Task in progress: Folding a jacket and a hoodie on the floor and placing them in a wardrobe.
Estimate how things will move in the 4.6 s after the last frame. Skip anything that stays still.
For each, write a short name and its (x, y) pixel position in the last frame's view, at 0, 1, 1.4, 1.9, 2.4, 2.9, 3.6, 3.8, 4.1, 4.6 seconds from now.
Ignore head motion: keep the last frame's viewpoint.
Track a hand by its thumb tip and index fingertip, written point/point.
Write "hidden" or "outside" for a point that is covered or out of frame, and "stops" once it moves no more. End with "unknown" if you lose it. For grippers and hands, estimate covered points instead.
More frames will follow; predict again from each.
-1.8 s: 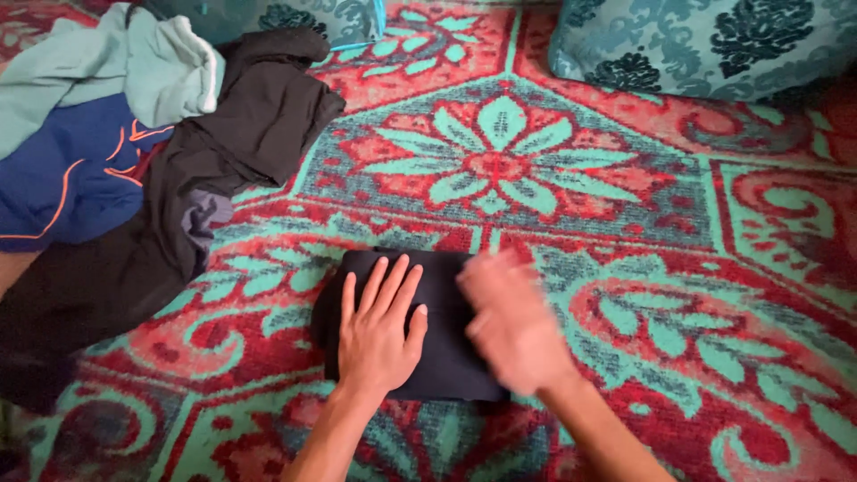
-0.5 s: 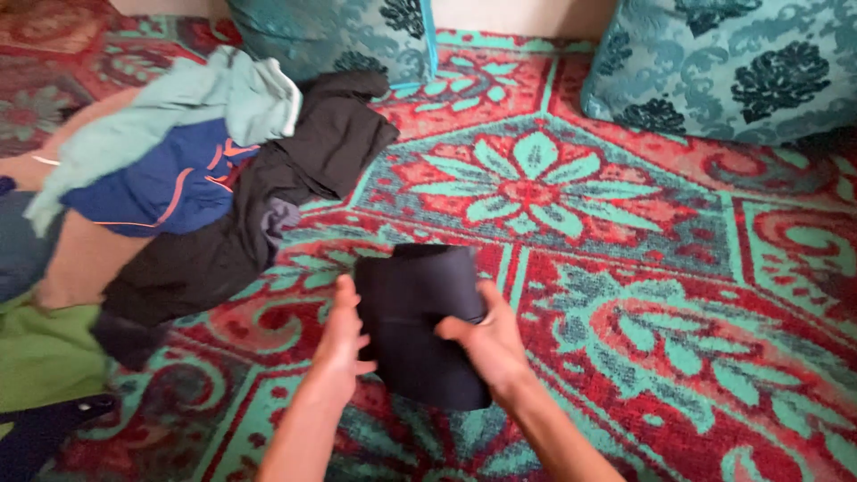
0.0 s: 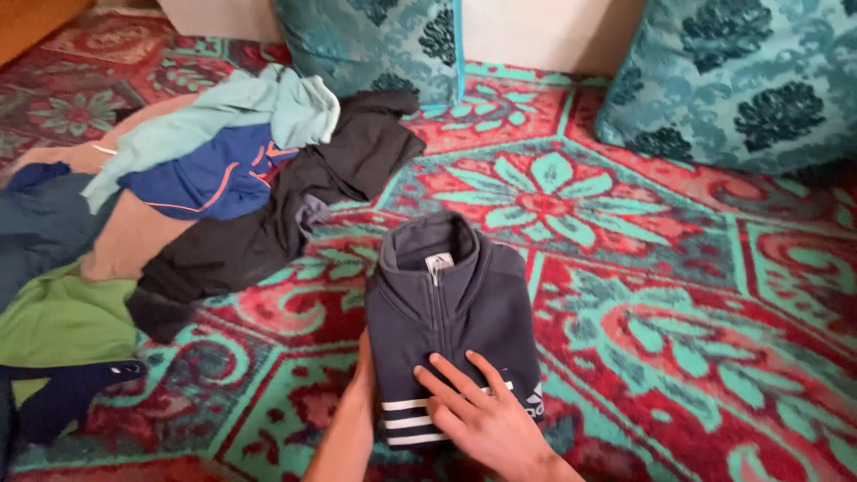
navy zip jacket with white stripes: (449, 335) (465, 359) (463, 363) (457, 366) (456, 358) stops
left hand: (326, 330)/(330, 321) (457, 355)/(454, 320) (453, 361)/(453, 325) (378, 364)/(361, 333) (430, 394)/(439, 364) (445, 359)/(443, 326) (449, 300)/(454, 311) (452, 304)/(455, 313) (452, 307)/(451, 308) (443, 308)/(449, 308)
right hand: (438, 406)/(440, 406) (607, 352)/(612, 335) (506, 405)/(492, 385) (516, 380)/(519, 340) (489, 387)/(497, 345) (525, 349)/(528, 324) (450, 318)/(462, 321) (448, 322)/(457, 321) (453, 327)/(452, 327) (460, 384)/(450, 376)

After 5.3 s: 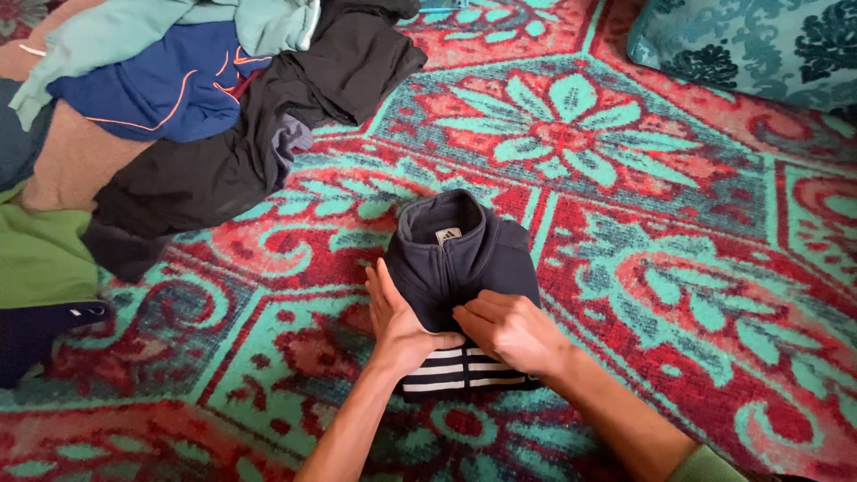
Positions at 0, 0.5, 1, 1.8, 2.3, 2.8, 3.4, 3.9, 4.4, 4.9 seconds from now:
navy zip jacket with white stripes: (461, 295) (459, 296) (452, 298) (457, 297) (458, 298) (436, 226) outside hidden hidden hidden
left hand: (465, 343)/(376, 255) (465, 343)/(372, 265) (414, 325)/(399, 286) (436, 309)/(426, 268) (415, 273)/(410, 277) (380, 223)/(397, 226) outside outside unknown
right hand: (461, 320)/(464, 324) (450, 252)/(455, 261) (473, 312)/(473, 269) (533, 264)/(542, 246) (495, 291)/(501, 295) (526, 187)/(512, 199) outside unknown

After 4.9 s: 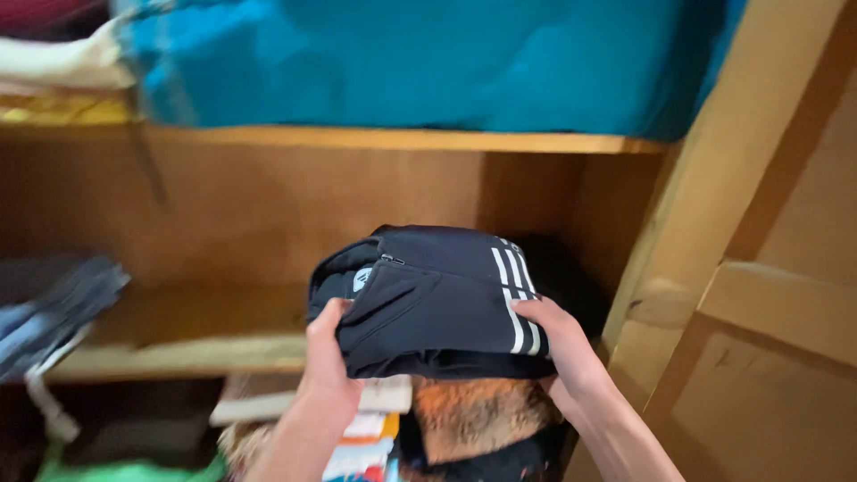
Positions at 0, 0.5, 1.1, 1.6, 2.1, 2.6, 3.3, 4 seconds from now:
navy zip jacket with white stripes: (431, 301) (516, 240) (519, 249) (459, 275) hidden hidden hidden hidden
left hand: (352, 301)/(366, 303) (469, 225)/(442, 233) (494, 229)/(492, 223) outside/(128, 474) unknown
right hand: (518, 300)/(517, 304) (521, 229)/(523, 217) (511, 233)/(514, 220) (243, 441)/(228, 406) outside outside outside outside

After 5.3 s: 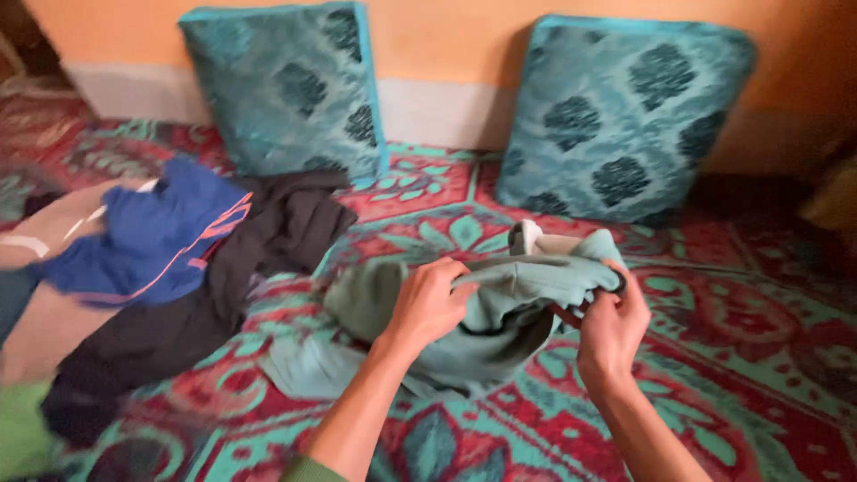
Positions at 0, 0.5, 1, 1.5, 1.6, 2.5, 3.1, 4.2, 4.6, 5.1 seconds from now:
mint green hoodie: (449, 321) (477, 206) (443, 326) (447, 293) (449, 288) (432, 288) (443, 312) (458, 376) (468, 375) (473, 376)
left hand: (474, 283)/(459, 286) (365, 209)/(358, 201) (369, 345)/(369, 350) (373, 351)/(371, 351) (377, 350)/(375, 351) (307, 360)/(292, 332) (405, 392)/(408, 389) (427, 338)/(435, 317) (432, 343)/(437, 321) (416, 280)/(416, 265)
right hand: (600, 282)/(597, 259) (417, 128)/(426, 81) (474, 384)/(485, 356) (534, 200)/(541, 197) (515, 196)/(543, 165) (526, 350)/(509, 315) (591, 393)/(583, 383) (546, 289)/(530, 278) (548, 210)/(549, 214) (597, 310)/(638, 311)

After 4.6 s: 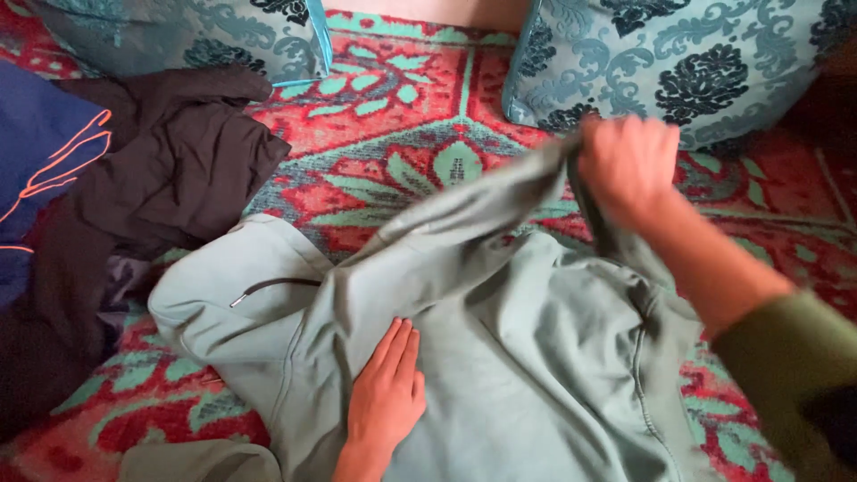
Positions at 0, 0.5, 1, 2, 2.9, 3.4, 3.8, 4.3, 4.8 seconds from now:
mint green hoodie: (455, 361) (468, 362) (475, 355) (460, 346) (470, 388) (475, 408) (475, 403) (470, 370) (477, 358)
left hand: (408, 365)/(415, 332) (379, 285)/(378, 260) (313, 224)/(298, 234) (430, 276)/(424, 246) outside/(507, 425) outside (468, 436)/(457, 395) (523, 317)/(506, 275) (488, 287)/(491, 256)
right hand: (598, 155)/(594, 159) (642, 300)/(698, 298) (675, 287)/(693, 281) (496, 304)/(503, 268) outside outside (553, 480)/(553, 429) (660, 301)/(688, 284) (512, 320)/(511, 284)

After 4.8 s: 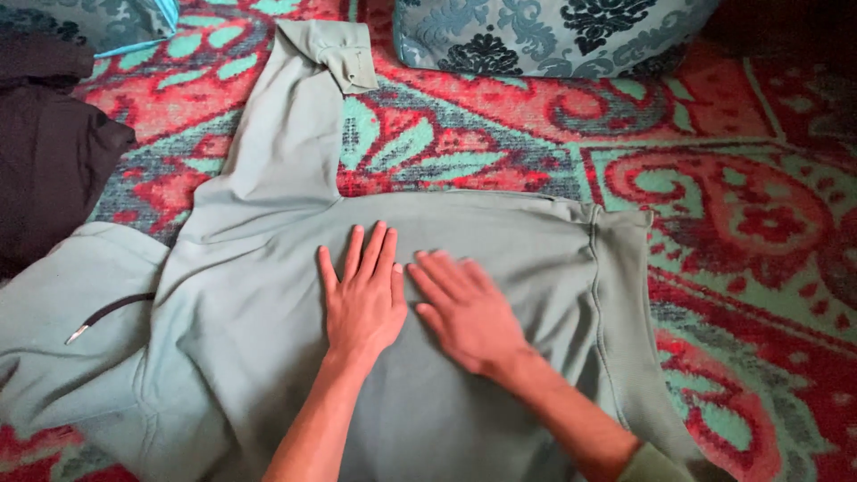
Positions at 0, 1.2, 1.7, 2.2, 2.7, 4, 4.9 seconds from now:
mint green hoodie: (388, 355) (330, 263) (331, 252) (329, 256) (366, 310) (368, 372) (356, 408)
left hand: (394, 271)/(394, 234) (271, 230)/(246, 214) (274, 225)/(223, 187) (279, 226)/(228, 189) (315, 257)/(290, 226) outside outside
right hand: (424, 305)/(418, 265) (334, 85)/(358, 96) (287, 74)/(271, 74) (288, 138)/(280, 108) (361, 345)/(349, 290) (347, 446)/(360, 376) (352, 446)/(356, 386)

